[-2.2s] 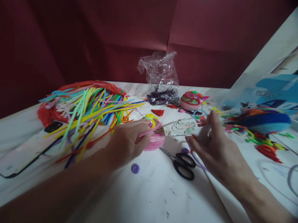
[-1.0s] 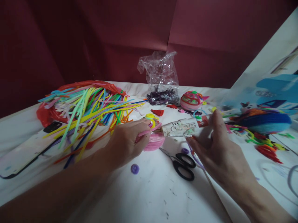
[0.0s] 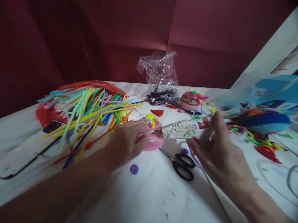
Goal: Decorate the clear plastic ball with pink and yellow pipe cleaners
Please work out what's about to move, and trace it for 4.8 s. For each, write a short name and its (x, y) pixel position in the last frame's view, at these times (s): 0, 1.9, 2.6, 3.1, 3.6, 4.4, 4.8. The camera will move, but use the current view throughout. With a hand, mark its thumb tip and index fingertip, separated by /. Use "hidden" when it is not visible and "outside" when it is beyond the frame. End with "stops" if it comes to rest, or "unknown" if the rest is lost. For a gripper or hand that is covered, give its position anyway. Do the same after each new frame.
white hot glue gun with orange trigger: (190, 129) (232, 151) hidden hidden hidden hidden hidden
left hand: (147, 133)/(152, 135) (143, 134)/(148, 139) (140, 134)/(145, 139) (140, 134)/(143, 140) (141, 134)/(148, 132) (141, 136)/(146, 139) (140, 134)/(144, 137)
right hand: (191, 137)/(215, 112) (209, 129)/(204, 126) (145, 125)/(139, 115) (150, 130)/(139, 120) (149, 130)/(140, 122) (148, 130)/(141, 123) (153, 130)/(145, 122)

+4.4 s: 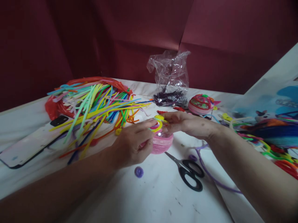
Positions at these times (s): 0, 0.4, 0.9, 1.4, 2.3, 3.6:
left hand: (151, 138)/(156, 142) (149, 136)/(153, 139) (148, 135)/(150, 139) (147, 136)/(150, 140) (147, 137)/(150, 140) (157, 135)/(154, 123)
right hand: (159, 132)/(150, 124) (163, 133)/(154, 123) (165, 133)/(159, 127) (162, 133)/(154, 122) (160, 132)/(156, 123) (162, 132)/(159, 123)

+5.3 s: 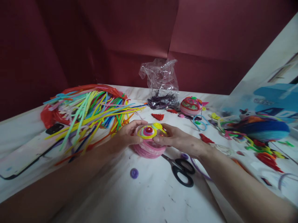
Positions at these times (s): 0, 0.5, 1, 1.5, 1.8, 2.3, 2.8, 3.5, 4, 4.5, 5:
clear plastic ball decorated with pink and yellow pipe cleaners: (151, 140) (152, 141) (151, 142) (152, 142) (151, 141) (150, 141) (154, 145) stops
left hand: (145, 141)/(147, 124) (146, 144)/(149, 126) (146, 144)/(149, 126) (146, 144)/(150, 125) (145, 141)/(148, 124) (146, 143)/(149, 125) (153, 153)/(150, 123) (153, 151)/(148, 125) (152, 150)/(150, 126) (153, 150)/(150, 127) (149, 146)/(150, 129)

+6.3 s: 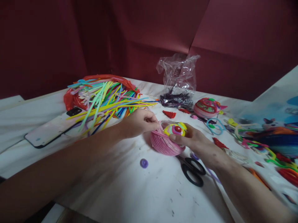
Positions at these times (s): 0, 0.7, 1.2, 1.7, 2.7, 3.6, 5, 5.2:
clear plastic ball decorated with pink and yellow pipe cleaners: (168, 138) (168, 137) (166, 135) (165, 133) (163, 134) (167, 141) (172, 143) (171, 143)
left hand: (160, 127)/(158, 129) (164, 134)/(165, 126) (160, 133)/(166, 119) (159, 133)/(164, 119) (153, 135)/(160, 118) (154, 143)/(167, 124) (164, 146)/(174, 127) (163, 146)/(175, 128)
right hand: (167, 133)/(167, 125) (164, 132)/(165, 125) (170, 116)/(162, 123) (169, 134)/(164, 117) (174, 132)/(169, 122) (174, 146)/(169, 126) (179, 150)/(174, 129) (175, 153)/(173, 129)

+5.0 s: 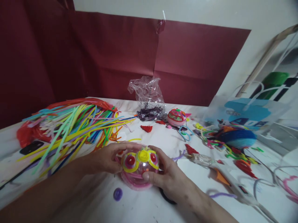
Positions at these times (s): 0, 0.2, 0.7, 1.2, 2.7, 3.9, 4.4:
left hand: (129, 174)/(142, 148) (129, 174)/(143, 150) (127, 175)/(142, 150) (126, 176)/(142, 150) (128, 171)/(140, 146) (131, 167)/(141, 144) (130, 169)/(142, 147)
right hand: (143, 175)/(142, 150) (141, 178)/(142, 150) (141, 184)/(147, 148) (144, 170)/(148, 149) (144, 168)/(145, 150) (144, 171)/(145, 151) (146, 167)/(144, 150)

